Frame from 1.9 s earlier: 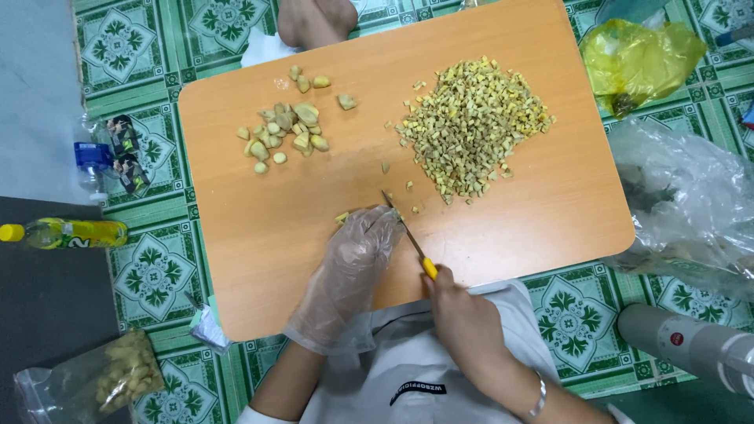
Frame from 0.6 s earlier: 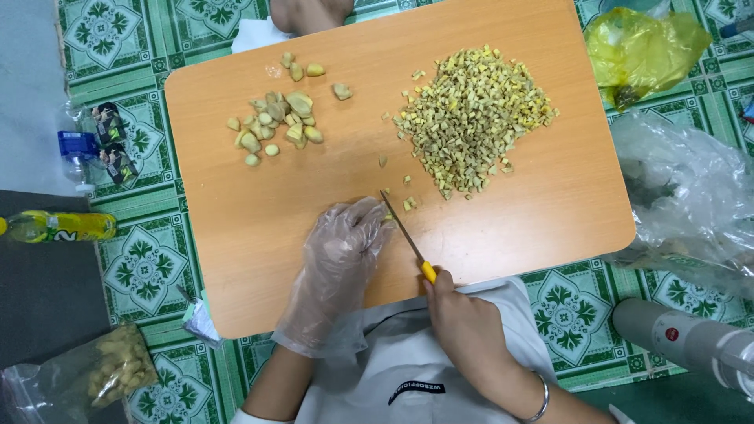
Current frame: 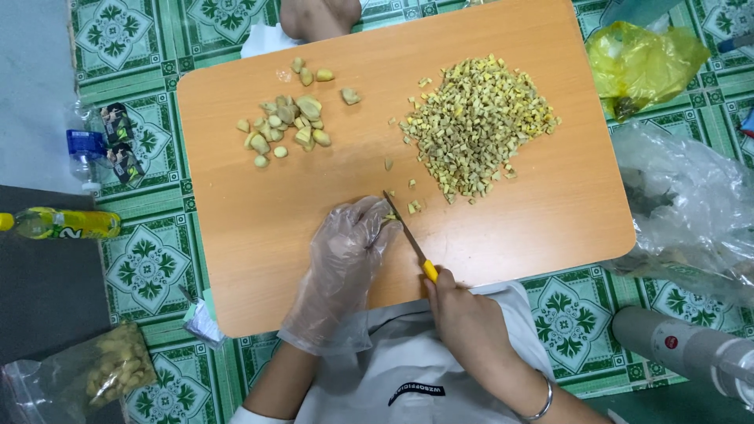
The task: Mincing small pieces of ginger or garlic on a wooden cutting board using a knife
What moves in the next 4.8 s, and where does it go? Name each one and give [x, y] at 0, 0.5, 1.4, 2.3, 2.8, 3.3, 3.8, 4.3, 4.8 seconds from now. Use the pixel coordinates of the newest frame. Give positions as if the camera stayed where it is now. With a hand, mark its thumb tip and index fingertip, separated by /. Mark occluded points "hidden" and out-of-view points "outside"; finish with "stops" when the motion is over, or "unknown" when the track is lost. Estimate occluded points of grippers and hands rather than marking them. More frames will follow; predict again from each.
yellow-handled knife: [413, 243] [410, 235] [446, 243] [422, 256] [419, 240] [443, 243] [437, 248] [452, 247] [448, 258]
bunch of ginger strips: hidden hidden hidden hidden [348, 239] [348, 239] [354, 231] [389, 216] [378, 225]
left hand: [391, 226]/[387, 207] [393, 227]/[391, 206] [383, 224]/[386, 206] [369, 220]/[362, 200] [358, 178]/[362, 162] [353, 196]/[344, 206] [346, 249]/[350, 222] [385, 225]/[385, 213] [371, 238]/[377, 214]
right hand: [427, 286]/[446, 284] [422, 278]/[438, 271] [465, 281]/[481, 280] [451, 296]/[462, 289] [439, 279]/[450, 277] [466, 286]/[474, 286] [458, 290]/[469, 288] [475, 291]/[485, 295] [472, 299]/[485, 298]

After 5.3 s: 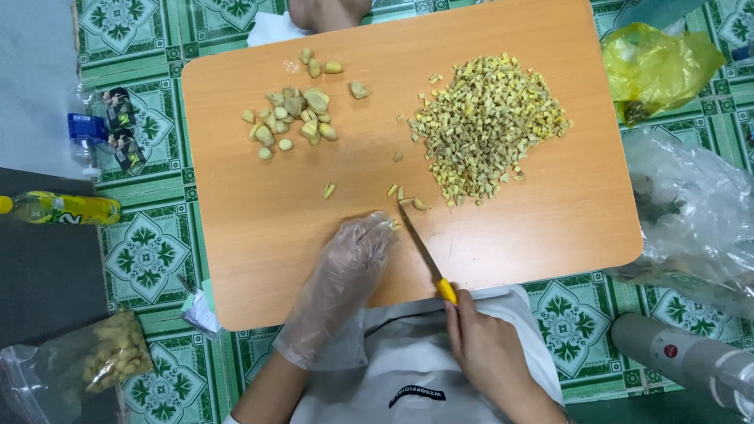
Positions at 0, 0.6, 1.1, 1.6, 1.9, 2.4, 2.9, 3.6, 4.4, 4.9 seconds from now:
yellow-handled knife: [429, 260] [432, 263] [428, 266] [424, 268] [422, 267] [412, 254] [427, 258] [415, 261] stops
left hand: [386, 244]/[389, 225] [402, 251]/[398, 218] [399, 250]/[394, 229] [383, 255]/[399, 229] [389, 256]/[401, 231] [394, 254]/[399, 231] [385, 257]/[393, 230] [391, 258]/[398, 235] [389, 255]/[391, 232] [379, 259]/[383, 237]
right hand: [451, 307]/[461, 287] [451, 309]/[462, 291] [449, 313]/[458, 297] [444, 315]/[452, 296] [440, 313]/[452, 312] [421, 298]/[442, 297] [441, 306]/[453, 302] [430, 305]/[447, 297] [433, 311]/[451, 308] [431, 309]/[448, 300]

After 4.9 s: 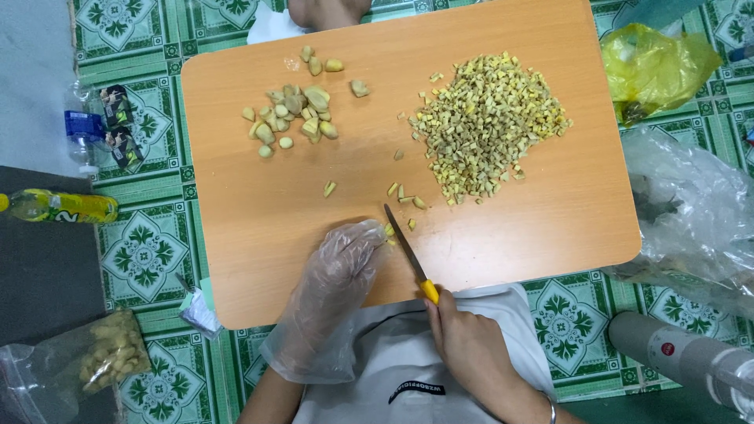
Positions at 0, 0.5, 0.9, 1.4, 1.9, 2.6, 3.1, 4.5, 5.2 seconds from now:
left hand: [376, 256]/[380, 234] [388, 247]/[387, 229] [383, 245]/[384, 225] [374, 257]/[378, 232] [387, 260]/[394, 238] [379, 258]/[387, 238] [369, 243]/[370, 222] [377, 247]/[388, 211] [382, 250]/[385, 233]
right hand: [429, 306]/[445, 297] [423, 305]/[443, 308] [422, 305]/[443, 304] [428, 303]/[442, 297] [422, 301]/[444, 304] [426, 301]/[444, 302] [427, 309]/[443, 298] [419, 302]/[441, 305] [426, 312]/[441, 322]

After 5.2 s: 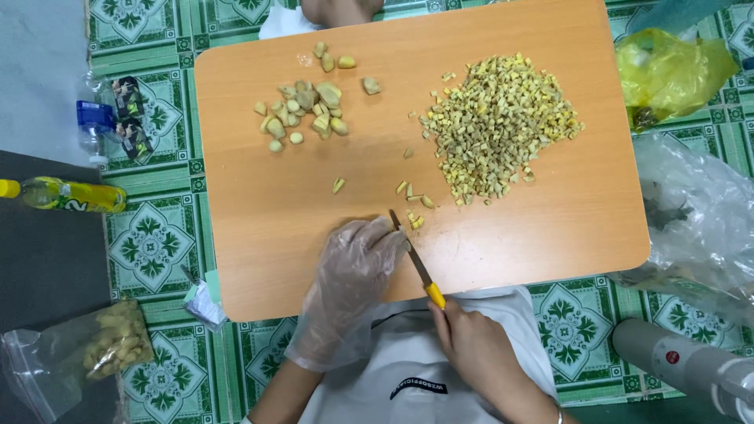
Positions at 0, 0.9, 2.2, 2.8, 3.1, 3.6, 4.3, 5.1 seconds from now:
yellow-handled knife: [418, 264] [418, 256] [423, 260] [421, 268] [417, 268] [410, 258] [418, 261] [399, 254]
left hand: [399, 248]/[403, 231] [363, 237]/[364, 222] [366, 243]/[376, 219] [380, 250]/[382, 227] [382, 247]/[382, 228] [381, 247]/[381, 228] [377, 246]/[374, 224] [379, 246]/[382, 227]
right hand: [436, 312]/[450, 323] [439, 303]/[449, 288] [435, 308]/[448, 306] [437, 315]/[449, 310] [437, 315]/[452, 309] [424, 300]/[444, 305] [434, 309]/[452, 298] [410, 297]/[433, 298]

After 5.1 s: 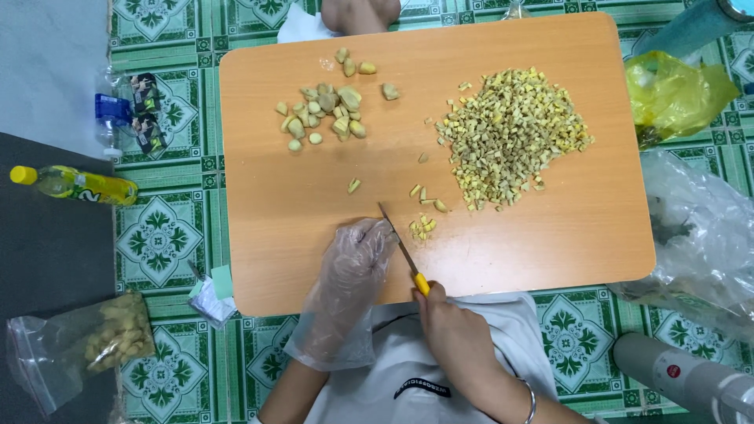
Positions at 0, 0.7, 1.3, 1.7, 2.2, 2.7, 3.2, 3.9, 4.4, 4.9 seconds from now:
yellow-handled knife: [406, 256] [463, 242] [419, 250] [413, 259] [412, 260] [419, 258] [411, 255] [471, 258] [460, 253] [453, 236]
thin ginger strip: [415, 190] [415, 192] [385, 225] [389, 229] [390, 229] [386, 215] hidden hidden hidden hidden
left hand: [390, 246]/[394, 227] [413, 198]/[413, 182] [383, 236]/[383, 216] [385, 239]/[385, 223] [386, 233]/[384, 223] [377, 227]/[380, 210] [380, 223]/[382, 208] [390, 226]/[417, 186] [424, 228]/[442, 214] [435, 228]/[442, 209]
right hand: [416, 299]/[439, 300] [472, 294]/[480, 300] [437, 296]/[452, 295] [428, 305]/[443, 310] [424, 303]/[446, 306] [435, 305]/[447, 304] [423, 298]/[441, 299] [479, 312]/[486, 329] [471, 301]/[481, 305] [459, 281]/[477, 293]

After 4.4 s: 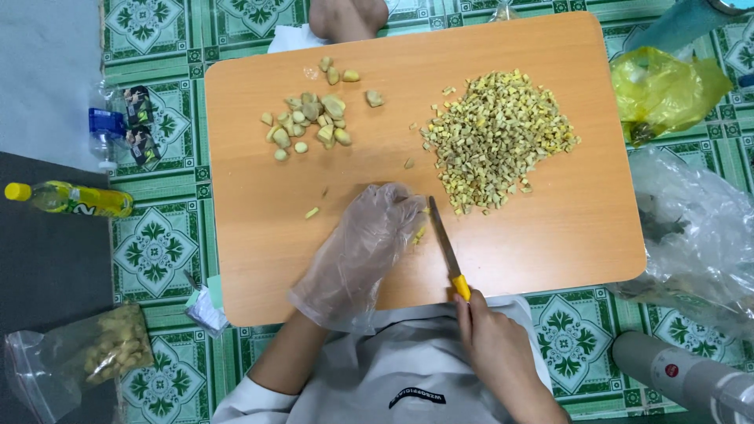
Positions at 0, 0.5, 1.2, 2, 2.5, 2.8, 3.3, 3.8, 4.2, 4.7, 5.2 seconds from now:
yellow-handled knife: [450, 254] [443, 238] [445, 245] [465, 250] [439, 251] [418, 269] [415, 262] [418, 266] [418, 256] [413, 262] [408, 256]
left hand: [409, 231]/[427, 217] [418, 231]/[425, 212] [411, 231]/[423, 212] [412, 213]/[416, 207] [393, 218]/[388, 215] [373, 208]/[366, 207] [376, 241]/[386, 226] [383, 239]/[384, 226] stops
right hand: [461, 303]/[472, 307] [450, 283]/[468, 294] [456, 290]/[470, 293] [474, 294]/[485, 298] [457, 296]/[471, 298] [440, 313]/[454, 299] [431, 307]/[446, 297] [434, 314]/[450, 304] [428, 303]/[445, 300] [425, 308]/[442, 306] [418, 301]/[437, 306]

